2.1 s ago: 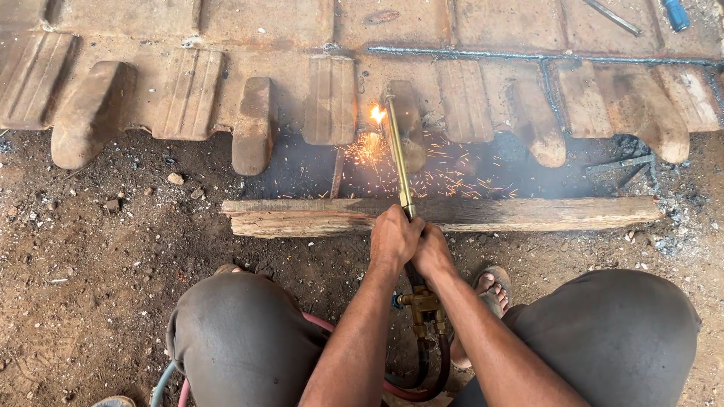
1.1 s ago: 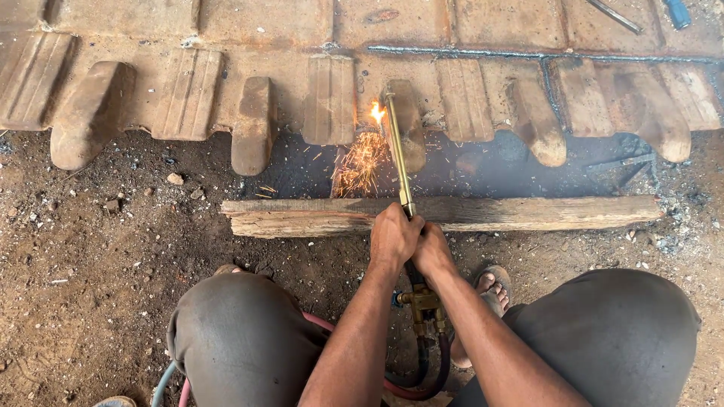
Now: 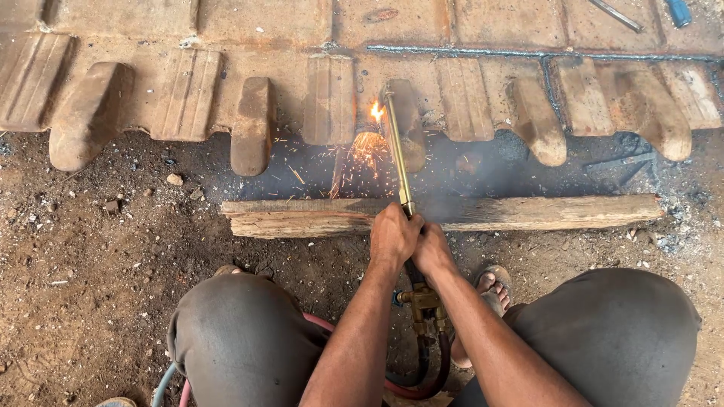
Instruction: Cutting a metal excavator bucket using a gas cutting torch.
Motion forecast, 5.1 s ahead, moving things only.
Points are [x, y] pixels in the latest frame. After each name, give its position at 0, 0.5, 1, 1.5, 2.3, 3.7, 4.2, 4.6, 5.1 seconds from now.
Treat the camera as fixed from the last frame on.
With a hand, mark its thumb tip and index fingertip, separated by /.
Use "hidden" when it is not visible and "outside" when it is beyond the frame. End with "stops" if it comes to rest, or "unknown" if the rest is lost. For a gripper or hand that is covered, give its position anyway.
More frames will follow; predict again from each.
brass gas cutting torch with hoses: [408, 209] [408, 208] [412, 205] [415, 202] [421, 189] [419, 194] stops
left hand: [417, 218]/[405, 221] [416, 218]/[407, 221] [422, 215]/[407, 214] [389, 162]/[332, 111] [434, 198]/[424, 204] [430, 202]/[418, 211] stops
right hand: [407, 232]/[402, 236] [407, 233]/[403, 235] [409, 226]/[408, 226] [401, 232]/[403, 228] [418, 206]/[409, 218] [416, 210]/[408, 219] [414, 214]/[408, 224] stops

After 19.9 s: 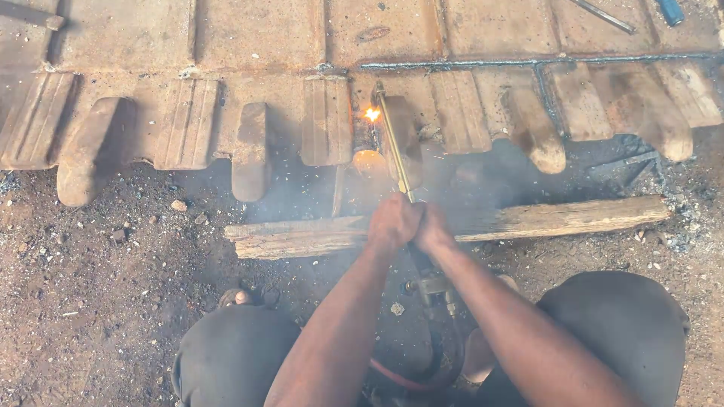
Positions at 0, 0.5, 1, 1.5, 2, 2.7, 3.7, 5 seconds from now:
left hand: [419, 205]/[404, 210] [419, 205]/[404, 209] [419, 202]/[406, 209] [418, 203]/[405, 209] [418, 201]/[393, 191] [419, 200]/[398, 192] [415, 199]/[388, 171] [416, 198]/[392, 177]

